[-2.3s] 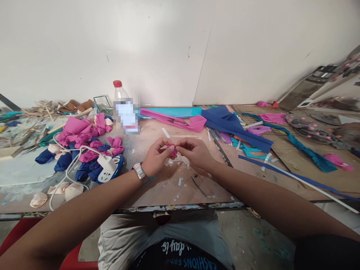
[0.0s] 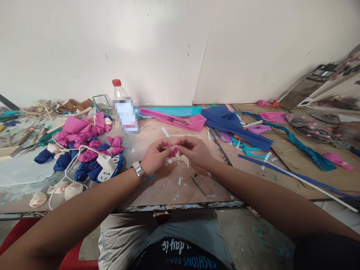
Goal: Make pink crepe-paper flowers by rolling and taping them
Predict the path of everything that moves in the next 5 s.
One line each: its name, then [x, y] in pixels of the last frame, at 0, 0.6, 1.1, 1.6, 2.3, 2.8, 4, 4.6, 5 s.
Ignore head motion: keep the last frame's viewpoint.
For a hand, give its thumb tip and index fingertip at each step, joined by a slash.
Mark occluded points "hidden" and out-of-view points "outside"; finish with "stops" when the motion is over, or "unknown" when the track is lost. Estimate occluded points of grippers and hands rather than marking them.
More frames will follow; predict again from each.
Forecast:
pink crepe-paper flower: [174, 151] [170, 151] [171, 151] [170, 152] [170, 147] [170, 147] [172, 142] [176, 146] [178, 143]
left hand: [177, 147]/[173, 148] [174, 144]/[170, 144] [175, 146]/[171, 146] [176, 148]/[172, 148] [177, 151]/[174, 145] [179, 152]/[174, 143] [178, 148]/[171, 137] [178, 153]/[174, 142] [177, 148]/[175, 143]
right hand: [174, 146]/[174, 147] [175, 152]/[171, 152] [174, 150]/[173, 153] [172, 151]/[175, 151] [175, 148]/[176, 147] [176, 147]/[174, 147] [174, 148]/[176, 151] [173, 152]/[171, 143] [177, 148]/[179, 140]

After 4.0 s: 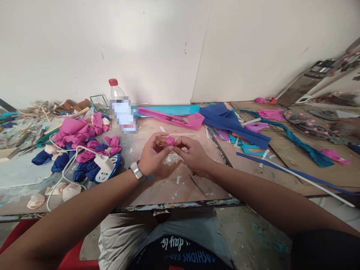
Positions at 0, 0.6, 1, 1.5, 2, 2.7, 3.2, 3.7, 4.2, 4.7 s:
pink crepe-paper flower: [170, 141] [174, 145] [176, 142] [177, 144] [177, 144] [177, 141] [178, 143] [180, 143] stops
left hand: [176, 146]/[169, 136] [176, 152]/[171, 141] [175, 147]/[172, 142] [175, 146]/[174, 145] stops
right hand: [171, 147]/[174, 150] [171, 150]/[168, 142] [175, 147]/[176, 139] [172, 149]/[173, 142] [171, 149]/[174, 142] [172, 147]/[173, 139] [171, 148]/[174, 145] stops

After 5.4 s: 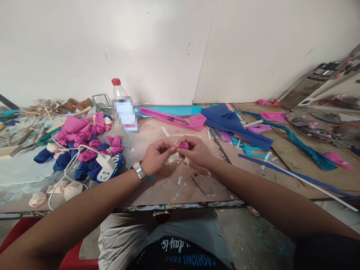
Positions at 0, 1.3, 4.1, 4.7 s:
pink crepe-paper flower: [184, 146] [181, 144] [96, 164] [96, 164]
long pink crepe-paper strip: [173, 121] [173, 121] [173, 121] [165, 118]
left hand: [178, 148]/[175, 148] [177, 148]/[171, 146] [177, 161]/[177, 162] [177, 155]/[180, 156]
right hand: [175, 149]/[178, 148] [174, 149]/[175, 141] [105, 147]/[100, 143] [175, 120]/[174, 116]

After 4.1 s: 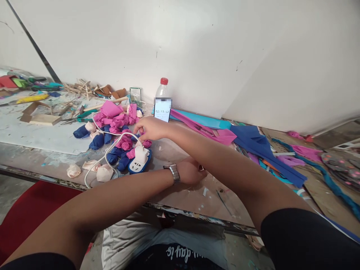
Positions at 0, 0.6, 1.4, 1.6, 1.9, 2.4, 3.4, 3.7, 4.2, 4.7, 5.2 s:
long pink crepe-paper strip: [201, 129] [196, 126] [201, 130] [203, 130] [203, 130] [203, 130] [212, 146] [205, 157] [204, 156] [207, 156] [206, 153]
small scissors: [207, 130] [207, 130] [207, 130] [207, 130] [205, 131] [213, 121] [219, 127] stops
left hand: [206, 173]/[206, 174] [208, 167]/[209, 169] [208, 164]/[208, 162] [207, 163]/[208, 159] [207, 164]/[208, 159] [208, 164]/[209, 160] [206, 145]/[199, 143] [211, 154]/[199, 141] [209, 154]/[202, 142] [213, 159]/[209, 148] [209, 153]/[204, 149]
right hand: [140, 140]/[135, 134] [203, 130]/[203, 126] [204, 133]/[204, 129] [208, 130]/[207, 121] [204, 135]/[208, 136] [212, 124]/[215, 125] [214, 137]/[210, 138] [210, 156]/[206, 144] [211, 160]/[209, 158] [213, 158]/[211, 149] [211, 160]/[209, 151]

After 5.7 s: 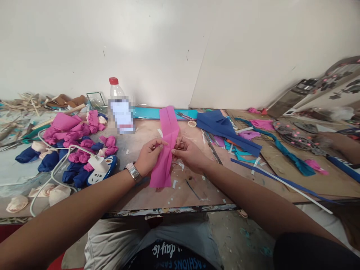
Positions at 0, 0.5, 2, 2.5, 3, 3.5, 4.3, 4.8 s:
long pink crepe-paper strip: [168, 146] [169, 148] [170, 139] [172, 146] [175, 144] [178, 144] [176, 155] [172, 170]
left hand: [164, 145]/[167, 146] [171, 151]/[165, 144] unknown
right hand: [170, 152]/[176, 146] [172, 153]/[174, 148] [180, 142]/[180, 139] [176, 147]/[176, 144] [181, 143]/[180, 141] [187, 142]/[183, 143] [185, 149]/[182, 150] [176, 159]/[173, 161]

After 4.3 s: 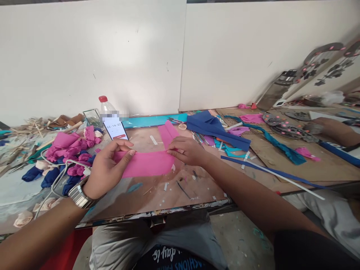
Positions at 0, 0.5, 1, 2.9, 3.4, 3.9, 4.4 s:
long pink crepe-paper strip: [160, 158] [158, 173] [152, 177] [115, 152] [122, 133] [120, 140] [125, 129]
left hand: [133, 152]/[131, 146] [121, 166]/[120, 162] [112, 169]/[113, 165] [53, 131]/[51, 128] [58, 132]/[57, 128] [53, 137]/[50, 134] [67, 128]/[63, 133]
right hand: [168, 152]/[167, 153] [162, 162]/[160, 164] [163, 165]/[158, 167] [177, 149]/[182, 150] [190, 125]/[190, 121] [183, 126]/[185, 131] [188, 121]/[186, 130]

